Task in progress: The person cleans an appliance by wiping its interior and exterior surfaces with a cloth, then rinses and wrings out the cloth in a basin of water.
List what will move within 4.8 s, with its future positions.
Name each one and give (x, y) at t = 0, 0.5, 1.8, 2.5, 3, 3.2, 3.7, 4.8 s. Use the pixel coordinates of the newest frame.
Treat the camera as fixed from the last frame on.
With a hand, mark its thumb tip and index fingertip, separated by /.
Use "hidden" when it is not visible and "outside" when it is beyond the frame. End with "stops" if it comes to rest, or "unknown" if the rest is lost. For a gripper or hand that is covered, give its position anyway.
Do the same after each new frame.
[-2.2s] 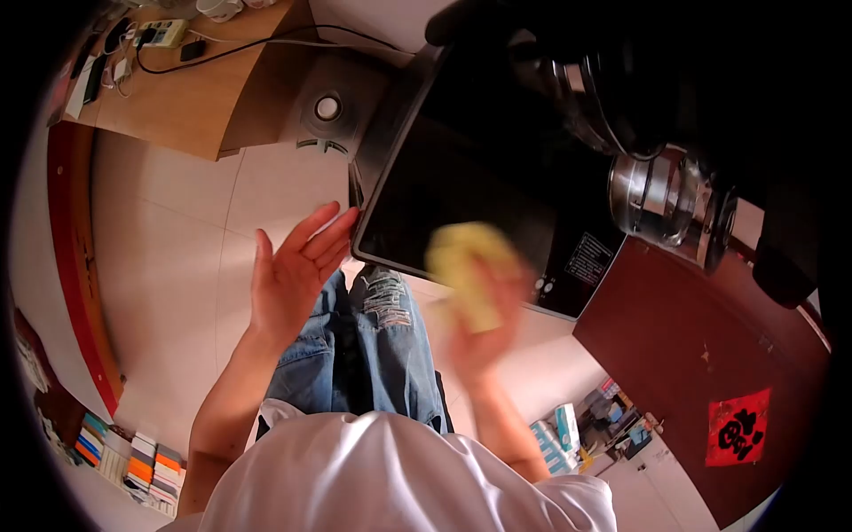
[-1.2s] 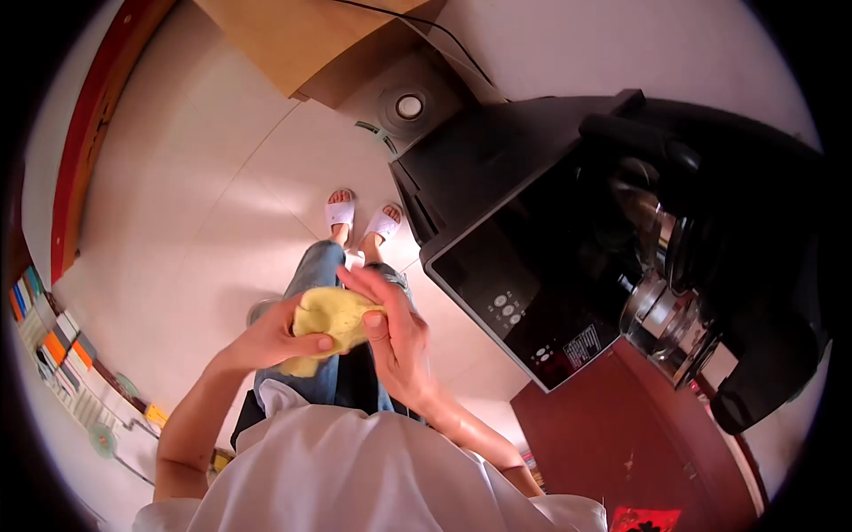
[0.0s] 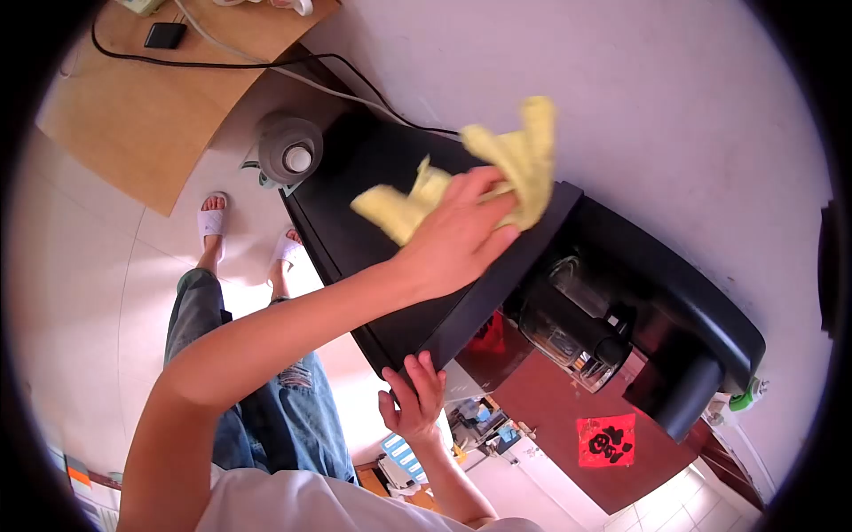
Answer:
yellow cleaning cloth: (473, 180) (510, 222) (385, 363) (390, 386) (508, 293) (644, 250) (602, 222) (384, 340)
left hand: (513, 234)/(514, 205) (526, 270)/(534, 267) (391, 422)/(391, 407) (405, 435)/(403, 402) (508, 339)/(520, 312) (622, 289)/(626, 275) (573, 243)/(587, 235) (388, 391)/(405, 375)
right hand: (381, 390)/(383, 370) (391, 392)/(386, 374) (550, 401)/(567, 365) (558, 372)/(564, 365) (457, 401)/(476, 384) (460, 389)/(476, 374) stops

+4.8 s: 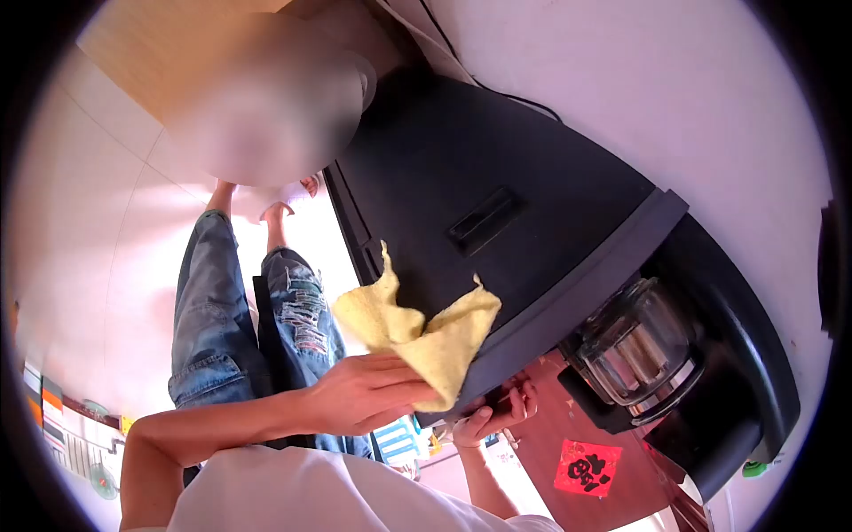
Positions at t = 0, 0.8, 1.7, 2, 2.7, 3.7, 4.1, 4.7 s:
yellow cleaning cloth: (419, 332) (548, 148) (464, 182) (458, 174) (461, 188) (436, 102) (456, 131) (385, 191)
left hand: (410, 401)/(439, 384) (612, 198)/(616, 160) (494, 237)/(508, 201) (476, 229)/(499, 209) (493, 212)/(501, 198) (484, 110)/(482, 96) (480, 163)/(488, 133) (407, 241)/(404, 205)

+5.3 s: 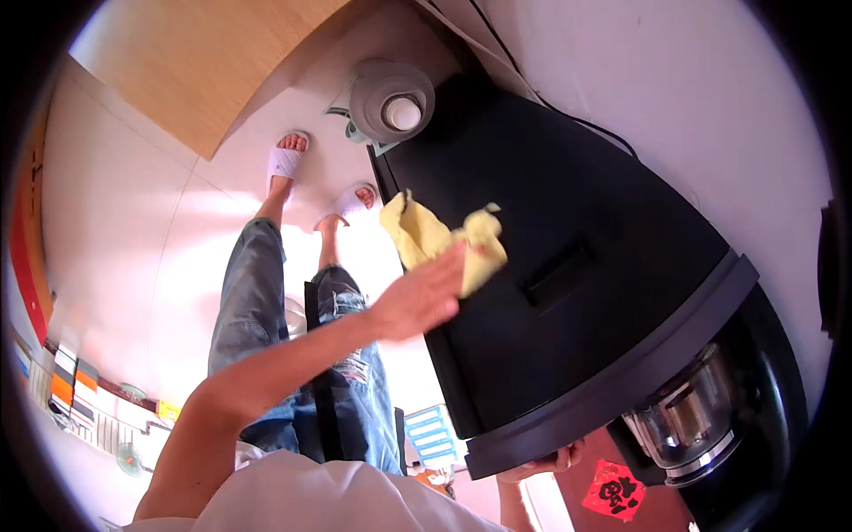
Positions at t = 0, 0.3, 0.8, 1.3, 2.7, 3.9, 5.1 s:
yellow cleaning cloth: (446, 241) (408, 211) (244, 303) (167, 253) (164, 326) (393, 136) (397, 115)
gray-green thermos with white cap: (389, 104) (389, 104) (389, 104) (385, 90) (360, 59) stops
left hand: (457, 305)/(468, 272) (425, 249)/(422, 232) (213, 286)/(235, 281) (145, 236)/(166, 242) (197, 340)/(216, 333) (398, 149)/(407, 131) (410, 120)/(412, 111)
right hand: (530, 466)/(560, 441) (530, 470)/(563, 437) (326, 222)/(342, 214) (346, 114)/(365, 118) (265, 453)/(263, 449) (407, 332)/(437, 322) (387, 312)/(391, 298)

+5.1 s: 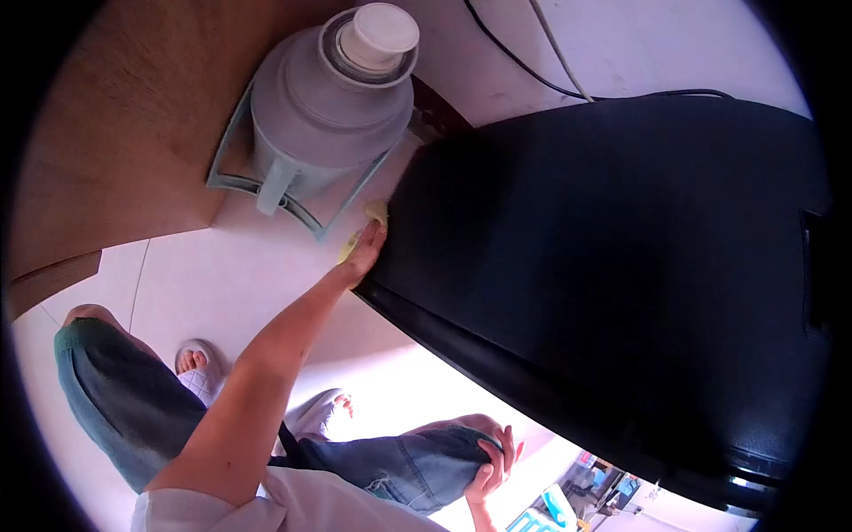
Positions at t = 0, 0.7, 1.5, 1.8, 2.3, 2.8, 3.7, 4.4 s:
yellow cleaning cloth: (366, 227) (483, 306) (621, 177) (443, 161) (477, 189) (517, 116) (408, 153) (344, 263)
left hand: (386, 225)/(379, 217) (508, 387)/(486, 361) (703, 239)/(702, 207) (476, 160)/(469, 143) (523, 207)/(521, 172) (563, 130)/(573, 106) (419, 155)/(409, 152) (361, 270)/(353, 279)

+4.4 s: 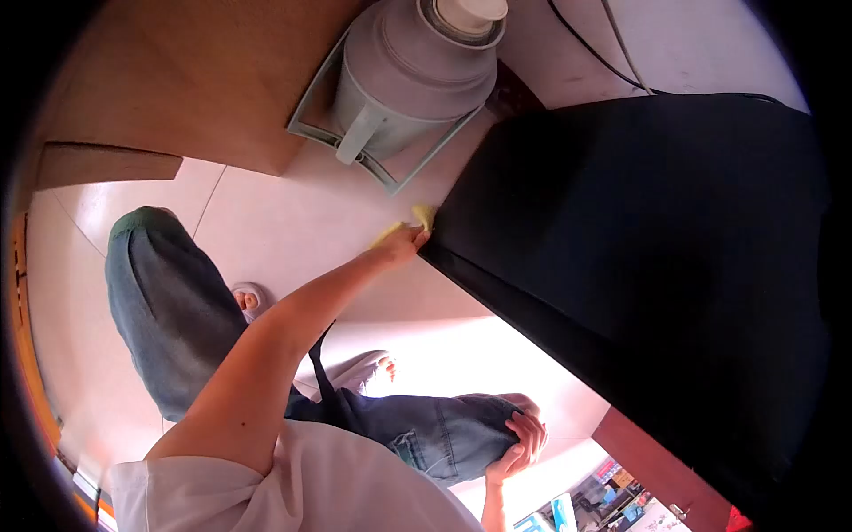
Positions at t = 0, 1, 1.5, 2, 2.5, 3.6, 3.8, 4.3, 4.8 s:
yellow cleaning cloth: (413, 223) (651, 438) (802, 298) (578, 373) (557, 314) (532, 326) (499, 335) (507, 322) (560, 316)
left hand: (429, 232)/(419, 240) (684, 531)/(683, 515) unknown
right hand: (523, 444)/(507, 424) (520, 431)/(515, 420) (526, 425)/(516, 416) (504, 460)/(496, 457) (537, 446)/(550, 415) (637, 410)/(619, 369) (634, 412)/(620, 376) (616, 472)/(616, 438) (594, 475)/(600, 442)

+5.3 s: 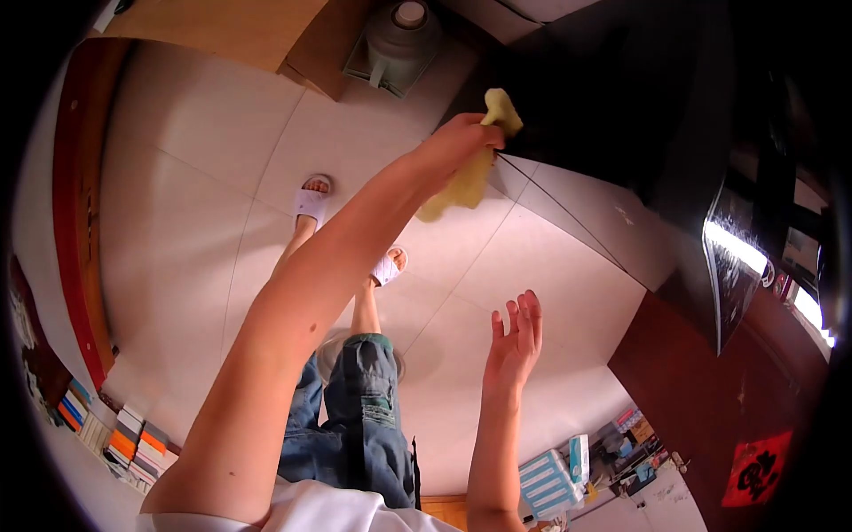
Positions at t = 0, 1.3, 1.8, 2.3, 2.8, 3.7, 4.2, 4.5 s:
yellow cleaning cloth: (477, 157) (470, 135) (612, 162) (554, 483) (787, 295) (524, 495) (338, 472) (352, 499)
left hand: (503, 144)/(505, 140) (510, 161)/(515, 138) (674, 243)/(686, 210) outside/(575, 522) outside (493, 506)/(491, 470) (363, 477)/(355, 471) (353, 503)/(351, 495)
right hand: (527, 310)/(530, 293) (530, 290)/(533, 267) (532, 314)/(527, 291) (614, 463)/(565, 419) (736, 339)/(786, 324) (533, 505)/(539, 476) (307, 480)/(311, 466) (279, 483)/(280, 477)

